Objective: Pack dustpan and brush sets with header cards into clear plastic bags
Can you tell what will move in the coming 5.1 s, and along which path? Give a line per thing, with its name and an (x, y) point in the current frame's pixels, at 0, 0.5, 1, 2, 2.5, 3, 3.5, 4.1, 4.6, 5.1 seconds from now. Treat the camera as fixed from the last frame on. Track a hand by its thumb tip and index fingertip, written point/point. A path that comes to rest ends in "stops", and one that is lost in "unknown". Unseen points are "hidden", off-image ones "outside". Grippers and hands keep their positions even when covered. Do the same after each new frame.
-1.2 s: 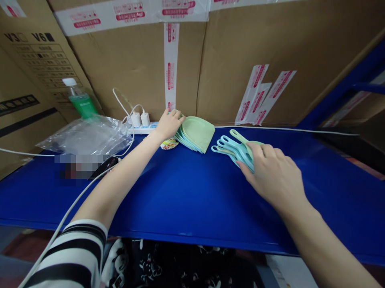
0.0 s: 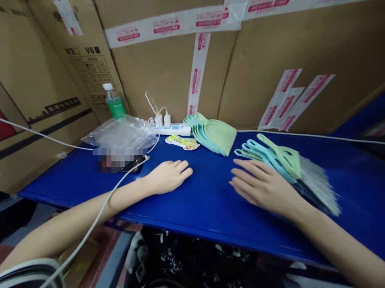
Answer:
left hand: (184, 174)/(186, 172) (174, 173)/(164, 176) (175, 177)/(165, 180) (177, 177)/(168, 181) (178, 176)/(168, 181) stops
right hand: (232, 178)/(229, 182) (200, 165)/(201, 173) (198, 173)/(206, 179) (207, 168)/(211, 172) (207, 168)/(212, 172) (210, 164)/(214, 169) (208, 167)/(212, 172) (209, 162)/(213, 167) (209, 165)/(214, 171) (207, 167)/(212, 171)

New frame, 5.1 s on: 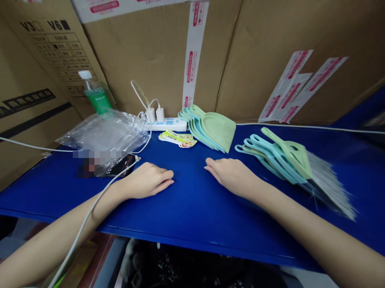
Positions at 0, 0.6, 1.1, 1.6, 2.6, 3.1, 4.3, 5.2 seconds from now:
green dustpan: (218, 128) (218, 128) (220, 128) (216, 137) (204, 198) (208, 203) stops
green brush with grey bristles: (302, 160) (302, 160) (315, 142) (296, 131) (213, 194) (213, 205) (209, 201) (208, 201)
left hand: (174, 180)/(162, 186) (193, 153)/(203, 149) (215, 140)/(214, 143) (226, 154)/(224, 155) (172, 163)/(165, 177) (178, 174)/(179, 183) (178, 176)/(181, 180) (179, 177)/(181, 181)
right hand: (206, 167)/(211, 171) (240, 136)/(243, 135) (265, 136)/(268, 140) (237, 129)/(236, 126) (177, 183)/(175, 176) (195, 169)/(203, 181) (192, 197)/(202, 178) (191, 198)/(202, 176)

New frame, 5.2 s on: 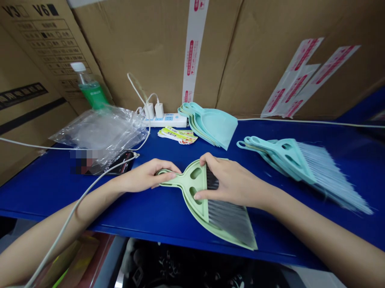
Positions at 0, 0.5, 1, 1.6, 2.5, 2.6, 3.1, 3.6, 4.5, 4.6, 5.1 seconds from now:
colourful header card: hidden hidden hidden hidden hidden hidden hidden (208, 158) (197, 141) (186, 139) (175, 135)
right hand: (192, 196)/(203, 174) (193, 196)/(202, 173) (193, 198)/(202, 174) (192, 199)/(200, 179) (193, 142)/(189, 146) (190, 141)/(188, 146) (197, 135)/(193, 143) (221, 172)/(214, 179) (218, 138)/(214, 144) (206, 131)/(204, 137) (185, 137)/(180, 142)

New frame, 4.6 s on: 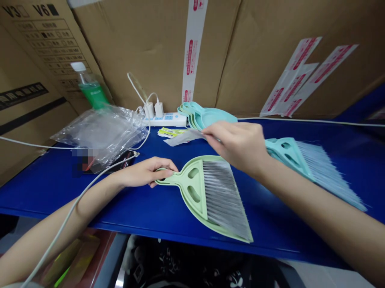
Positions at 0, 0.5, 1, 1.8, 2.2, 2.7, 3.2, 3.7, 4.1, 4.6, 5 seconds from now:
colourful header card: (185, 138) (174, 134) (188, 138) (211, 171) (226, 191) (227, 194) (227, 193) (228, 194) (228, 194) (227, 195) (225, 194)
right hand: (205, 130)/(203, 136) (184, 136)/(180, 141) (204, 141)/(198, 145) unknown

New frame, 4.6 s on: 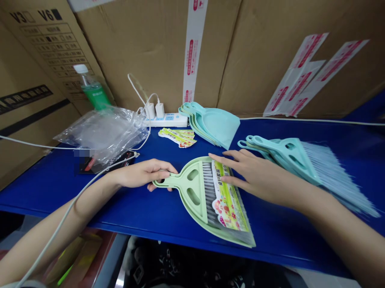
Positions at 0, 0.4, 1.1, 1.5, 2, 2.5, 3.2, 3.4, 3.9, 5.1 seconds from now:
green dustpan: (208, 196) (208, 196) (207, 195) (203, 192) (202, 177) (200, 170) (200, 171) (200, 170) (216, 165) (219, 158)
green brush with grey bristles: (206, 193) (206, 193) (206, 192) (202, 189) (201, 173) (199, 169) (198, 169) (199, 169) (214, 163) (218, 156)
colourful header card: (227, 197) (226, 196) (227, 196) (224, 193) (222, 177) (218, 170) (217, 170) (217, 170) (234, 164) (239, 157)
clear plastic bag: hidden hidden hidden hidden hidden (106, 134) (105, 132) (106, 131) (119, 135) (165, 164)
left hand: (177, 177)/(180, 181) (177, 177)/(180, 182) (175, 172)/(177, 181) (175, 168)/(174, 176) (170, 156)/(171, 165) (159, 149)/(162, 154) (132, 145)/(131, 147) (134, 143)/(133, 145) (146, 146)/(150, 148) (167, 183)/(185, 183)
right hand: (218, 175)/(206, 155) (221, 161)/(210, 153) (222, 150)/(219, 161) (221, 152)/(214, 162) (225, 140)/(209, 138) (212, 158)/(203, 145) (211, 159)/(204, 147) (212, 159)/(205, 147) (224, 152)/(215, 138) (229, 146)/(227, 134)

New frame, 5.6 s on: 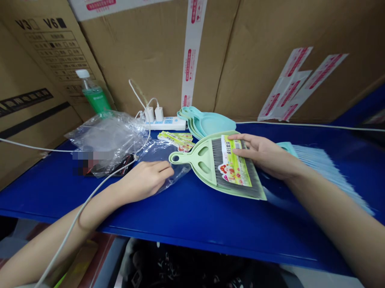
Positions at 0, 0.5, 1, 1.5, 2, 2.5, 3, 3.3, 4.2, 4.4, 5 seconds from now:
green dustpan: (218, 163) (220, 164) (213, 165) (208, 170) (204, 172) (204, 172) (200, 173) (199, 174) (198, 175) (193, 173) (193, 171)
green brush with grey bristles: (216, 162) (218, 163) (211, 163) (206, 168) (203, 171) (202, 170) (198, 171) (198, 173) (197, 173) (192, 172) (192, 169)
colourful header card: (235, 162) (237, 164) (230, 164) (225, 168) (221, 171) (221, 171) (215, 172) (215, 173) (218, 179) (212, 178) (209, 175)
clear plastic bag: (158, 162) (153, 159) (154, 162) (162, 164) (166, 169) (169, 172) (173, 172) (173, 173) (179, 176) (179, 175) (183, 174)
left hand: (165, 174)/(168, 179) (161, 166)/(163, 170) (168, 174)/(173, 179) (179, 194)/(182, 186) (152, 157)/(160, 153) (144, 162)/(153, 156) (153, 161)/(163, 156) (153, 162)/(155, 159) (153, 161)/(153, 164) (149, 160)/(151, 163) (145, 160)/(150, 161)
right hand: (224, 152)/(223, 140) (227, 150)/(223, 141) (222, 151)/(218, 141) (219, 154)/(213, 145) (215, 160)/(210, 149) (215, 159)/(210, 148) (211, 161)/(205, 146) (208, 162)/(200, 150) (210, 164)/(202, 156) (209, 168)/(202, 157) (211, 174)/(201, 153)

